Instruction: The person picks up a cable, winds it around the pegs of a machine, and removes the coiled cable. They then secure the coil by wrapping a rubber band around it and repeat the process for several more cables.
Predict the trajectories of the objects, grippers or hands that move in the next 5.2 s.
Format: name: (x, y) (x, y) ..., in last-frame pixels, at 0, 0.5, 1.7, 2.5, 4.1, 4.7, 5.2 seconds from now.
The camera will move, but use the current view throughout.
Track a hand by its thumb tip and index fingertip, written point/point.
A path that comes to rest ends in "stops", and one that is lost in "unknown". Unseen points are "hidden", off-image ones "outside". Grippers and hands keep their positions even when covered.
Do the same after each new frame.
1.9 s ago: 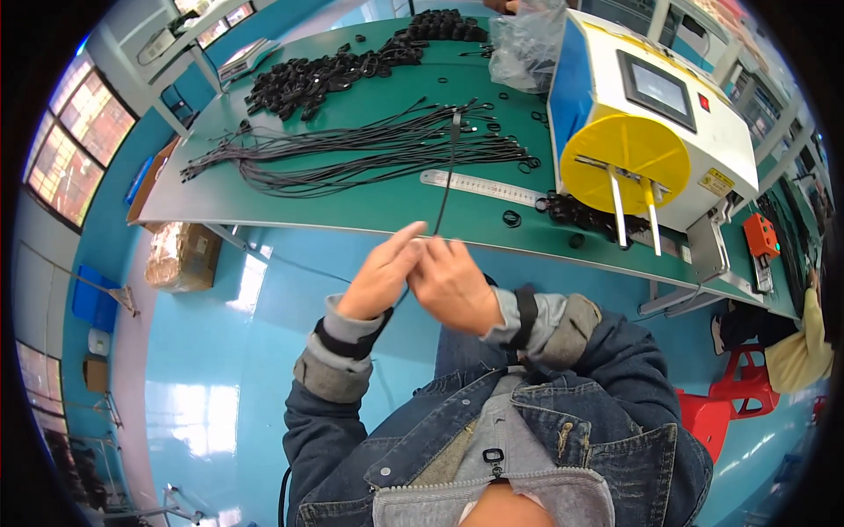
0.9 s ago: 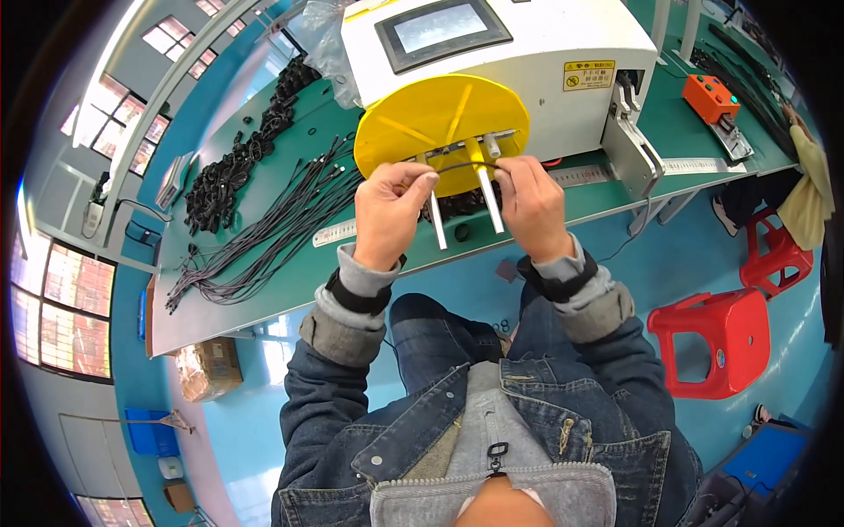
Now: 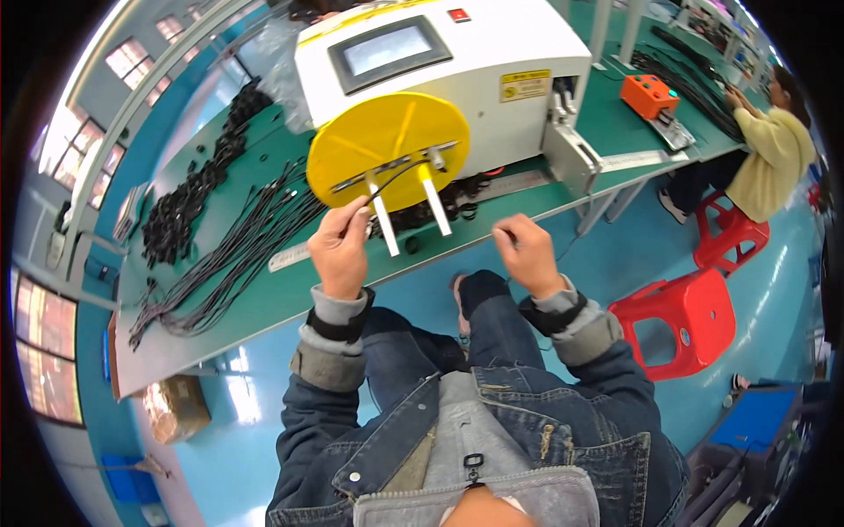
black cable: (385, 186) (380, 200) (419, 202) (423, 202) (438, 316) (441, 316) (450, 325)
left hand: (361, 212)/(360, 201) (367, 233)/(359, 216) (415, 221)/(403, 187) (420, 215)/(404, 201) (451, 299)/(446, 323) (448, 336)/(442, 335) (454, 333)/(447, 326)
right hand: (499, 230)/(499, 229) (491, 286)/(492, 286) (431, 228)/(447, 177) (418, 219)/(434, 182) (438, 302)/(444, 289) (441, 320)/(437, 305) (447, 319)/(445, 306)

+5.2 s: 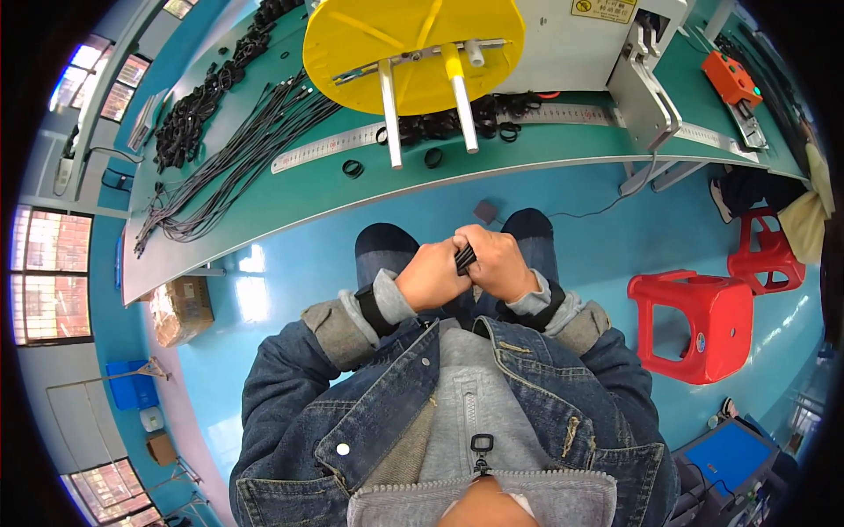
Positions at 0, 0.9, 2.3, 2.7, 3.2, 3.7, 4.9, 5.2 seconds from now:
black cable: (464, 258) (516, 162) (424, 187) (449, 207) (439, 194) (466, 217) hidden hidden
left hand: (467, 269)/(461, 259) (499, 166)/(506, 155) (458, 204)/(454, 200) (464, 220)/(456, 205) (470, 223)/(463, 187) (480, 227)/(471, 216) (286, 166)/(281, 160) (241, 143)/(233, 142)
right hand: (462, 251)/(462, 236) (525, 130)/(525, 125) (475, 213)/(469, 218) (468, 224)/(464, 191) (462, 219)/(464, 199) (433, 224)/(462, 210) (470, 246)/(479, 241) (484, 253)/(492, 248)

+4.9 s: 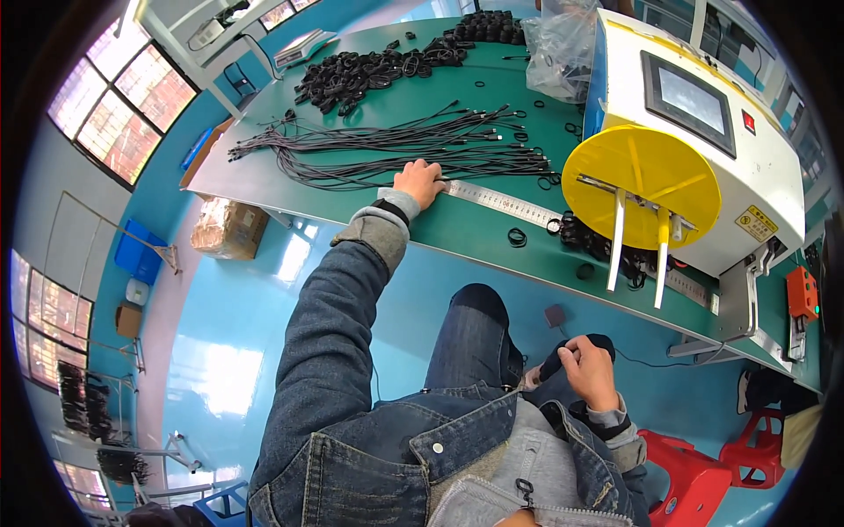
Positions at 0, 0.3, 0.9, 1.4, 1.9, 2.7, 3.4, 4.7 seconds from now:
black cable: hidden (408, 141) (539, 329) (630, 233) (631, 211) (625, 219) (636, 244) (640, 253)
left hand: (437, 187)/(435, 179) (416, 142)/(408, 135) (494, 298)/(508, 297) (610, 235)/(612, 223) (610, 210)/(612, 201) (593, 221)/(604, 199) (597, 258)/(623, 216) (626, 261)/(634, 220)
right hand: (564, 351)/(571, 350) (570, 362)/(576, 361) (665, 360)/(697, 346) (663, 272)/(675, 258) (655, 238)/(663, 235) (636, 322)/(637, 322) (624, 323)/(624, 323) (615, 267)/(664, 237)

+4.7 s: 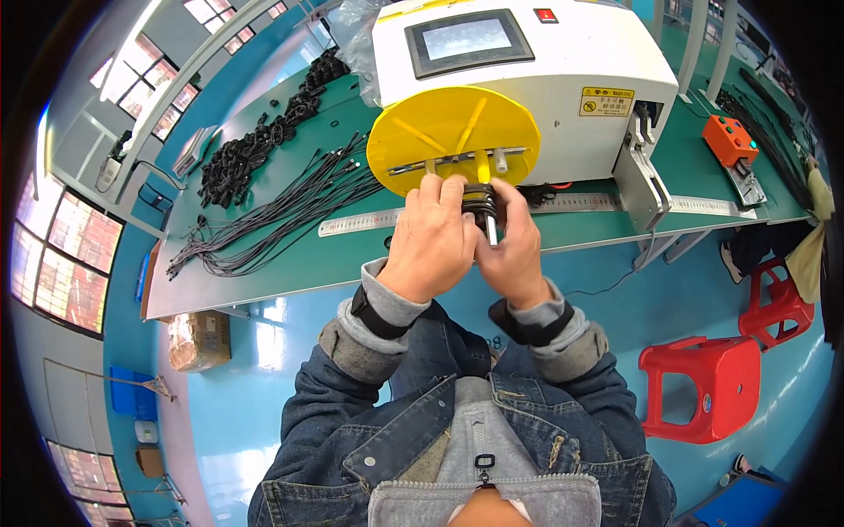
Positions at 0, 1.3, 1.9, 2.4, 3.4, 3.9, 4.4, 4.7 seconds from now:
black cable: (477, 203) (466, 315) (477, 326) (425, 261) (442, 218) (432, 259) (445, 279) (472, 296)
black rubber band: hidden hidden hidden hidden hidden (460, 270) (483, 293) (464, 295)
left hand: (465, 218)/(454, 178) (466, 282)/(486, 304) (489, 350)/(484, 336) (452, 269)/(443, 260) (452, 234)/(442, 217) (456, 271)/(452, 258) (470, 296)/(467, 285) (484, 325)/(484, 309)
right hand: (461, 228)/(496, 176) (482, 296)/(485, 281) (485, 322)/(484, 301) (477, 241)/(474, 234) (483, 220)/(484, 221) (467, 261)/(467, 271) (484, 306)/(472, 295) (477, 309)/(462, 270)

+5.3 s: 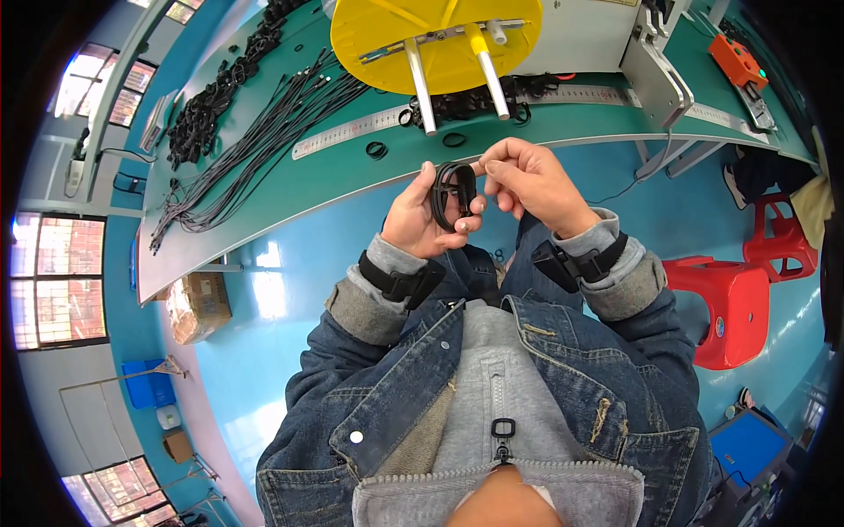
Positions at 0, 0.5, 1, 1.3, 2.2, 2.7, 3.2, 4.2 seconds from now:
black cable: (452, 196) (472, 218) (462, 220) (421, 226) (295, 133) (247, 100) stops
black cable: hidden hidden hidden hidden hidden hidden (293, 221) (458, 50)
left hand: (438, 171)/(485, 166) (476, 237)/(502, 217) (482, 221)/(492, 222) (413, 207)/(434, 228) (308, 122)/(305, 122) (226, 101)/(228, 101) (400, 205)/(387, 178) (438, 62)/(435, 52)
right hand: (491, 160)/(483, 170) (464, 182)/(481, 188) (464, 177)/(483, 186) (512, 209)/(520, 221) (517, 249)/(521, 255) (520, 250)/(525, 255) (518, 213)/(510, 177) (503, 57)/(509, 53)

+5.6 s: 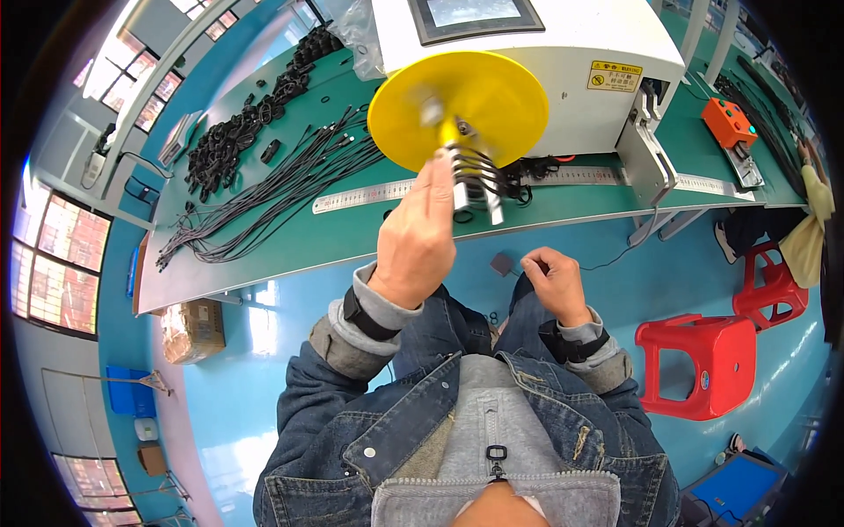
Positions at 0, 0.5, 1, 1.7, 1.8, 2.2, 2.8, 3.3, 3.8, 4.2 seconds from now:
black cable: (472, 169) (485, 169) (478, 169) (493, 182) (491, 176) (507, 247) (483, 281) (473, 291) (474, 291) (431, 260)
left hand: (447, 207)/(443, 162) (480, 192)/(455, 145) (465, 187)/(451, 132) (484, 200)/(475, 178) (483, 198)/(475, 176) (504, 272)/(496, 248) (489, 260)/(492, 275) (491, 298)/(483, 310) (485, 317)/(482, 319) (449, 274)/(452, 268)
right hand: (525, 260)/(527, 261) (501, 209)/(521, 168) (488, 202)/(518, 128) (481, 193)/(505, 164) (481, 191)/(503, 165) (502, 239)/(517, 219) (488, 261)/(497, 248) (485, 279)/(486, 267) (480, 288)/(475, 272) (468, 227)/(468, 214)

